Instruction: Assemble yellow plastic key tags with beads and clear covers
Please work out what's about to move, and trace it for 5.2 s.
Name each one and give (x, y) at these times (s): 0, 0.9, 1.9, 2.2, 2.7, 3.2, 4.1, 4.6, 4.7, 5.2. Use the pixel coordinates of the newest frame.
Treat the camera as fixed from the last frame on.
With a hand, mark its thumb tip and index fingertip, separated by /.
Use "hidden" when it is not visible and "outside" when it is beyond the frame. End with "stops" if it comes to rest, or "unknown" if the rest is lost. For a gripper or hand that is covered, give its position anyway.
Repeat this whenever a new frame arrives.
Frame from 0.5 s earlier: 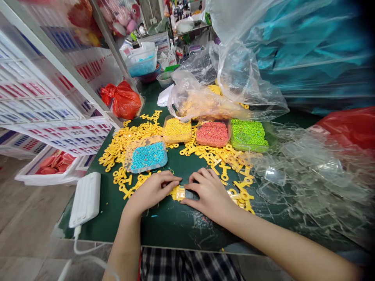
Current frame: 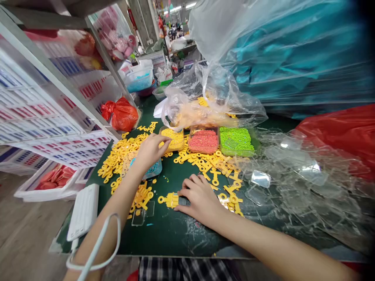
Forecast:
left hand: (170, 142)/(171, 143) (181, 137)/(179, 139) (174, 196)/(178, 192) (173, 196)/(178, 190) (173, 193)/(177, 189) (170, 140)/(169, 143) (214, 137)/(210, 141) (213, 138)/(209, 141) (214, 135)/(212, 136) (177, 193)/(178, 191)
right hand: (174, 210)/(179, 197) (174, 210)/(179, 196) (173, 205)/(179, 199) (174, 206)/(179, 199) (175, 205)/(181, 200) (172, 204)/(182, 196) (173, 195)/(183, 197) (178, 195)/(186, 198) (179, 196)/(188, 197) (187, 205)/(191, 207)

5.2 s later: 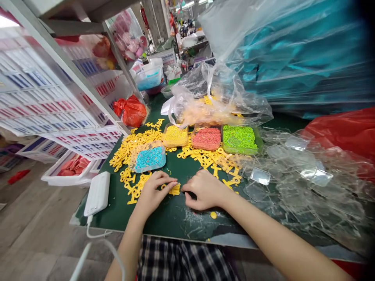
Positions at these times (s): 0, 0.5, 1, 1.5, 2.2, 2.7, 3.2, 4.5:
left hand: (177, 182)/(179, 181) (176, 190)/(180, 188) (171, 185)/(175, 182) (174, 189)/(180, 184) (172, 186)/(178, 182) (201, 139)/(199, 140) (251, 143)/(247, 143) (176, 194)/(180, 191)
right hand: (186, 194)/(190, 197) (185, 197)/(187, 197) (185, 195)/(190, 198) (185, 196)/(187, 197) (186, 193)/(189, 195) (186, 185)/(179, 175) (185, 183)/(177, 172) (186, 200)/(184, 199)

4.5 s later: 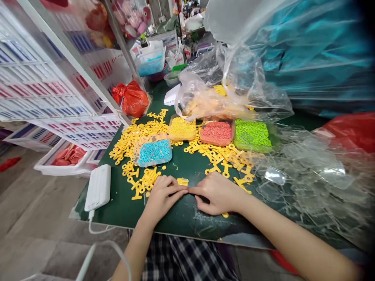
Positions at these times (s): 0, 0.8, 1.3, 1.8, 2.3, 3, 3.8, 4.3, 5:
clear plastic cover: hidden hidden hidden hidden hidden (205, 137) (184, 172) (188, 178) (183, 181)
left hand: (185, 191)/(188, 188) (177, 187)/(181, 185) (182, 191)/(187, 186) (192, 160)/(191, 163) (255, 150)/(250, 147) (215, 139)/(208, 137) (187, 183)/(185, 165) (185, 186)/(189, 163) (179, 186)/(183, 171)
right hand: (196, 198)/(193, 197) (195, 200)/(190, 196) (193, 199)/(190, 196) (190, 196)/(193, 194) (185, 202)/(194, 201) (192, 177)/(189, 177) (187, 172)/(188, 182) (186, 175)/(191, 179) (188, 184)/(186, 173)

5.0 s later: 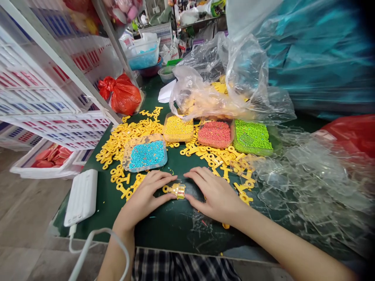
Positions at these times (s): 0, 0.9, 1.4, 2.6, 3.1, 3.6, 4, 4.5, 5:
yellow plastic key tag: (178, 190) (177, 191) (176, 191) (174, 194) (173, 194) (172, 196) stops
clear plastic cover: (180, 190) (178, 191) (178, 191) (175, 193) (174, 193) (173, 195) stops
left hand: (176, 194)/(179, 178) (180, 201)/(180, 182) (179, 203)/(178, 181) (176, 200)/(175, 183) (177, 199)/(177, 181) (168, 201)/(175, 183) stops
right hand: (186, 193)/(183, 181) (183, 197)/(183, 187) (184, 195)/(182, 185) (184, 192)/(183, 186) (183, 192)/(186, 189) (176, 199)/(177, 188) (176, 201)/(176, 188) (175, 204)/(177, 190) (176, 204)/(176, 191)

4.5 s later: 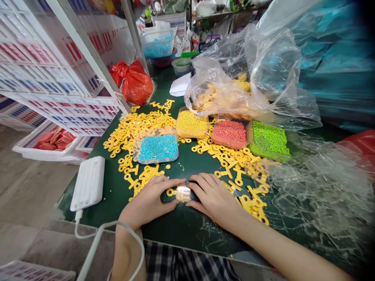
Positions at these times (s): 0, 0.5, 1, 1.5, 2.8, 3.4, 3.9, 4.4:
yellow plastic key tag: (182, 194) (181, 193) (181, 194) (187, 189) (229, 64) hidden hidden hidden
clear plastic cover: (183, 194) (183, 193) (183, 194) (190, 189) hidden hidden hidden hidden
left hand: (176, 199)/(185, 181) (179, 198)/(184, 182) (181, 199)/(186, 180) (184, 193)/(192, 170) (181, 174)/(184, 179) (196, 185)/(192, 184) (199, 175)/(201, 172) (214, 153)/(209, 150)
right hand: (185, 200)/(187, 186) (186, 201)/(186, 187) (187, 201)/(185, 189) (189, 194)/(191, 181) (235, 56)/(237, 62) (228, 131)/(226, 131) (220, 163)/(223, 160) (230, 151)/(230, 149)

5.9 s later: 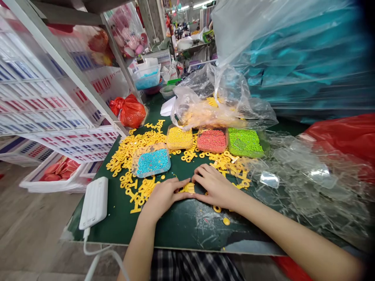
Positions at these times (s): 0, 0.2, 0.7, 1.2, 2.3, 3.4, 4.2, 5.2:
left hand: (191, 195)/(191, 179) (188, 196)/(188, 177) (184, 189)/(194, 184) (175, 172)/(181, 169) (157, 162)/(155, 162) (161, 162)/(158, 163) (147, 163)/(148, 163) (164, 163)/(162, 164)
right hand: (191, 195)/(194, 185) (193, 194)/(193, 186) (195, 191)/(193, 186) (191, 195)/(182, 189) (192, 192)/(188, 184) (192, 191)/(191, 182) (192, 190)/(189, 183) (192, 192)/(190, 185)

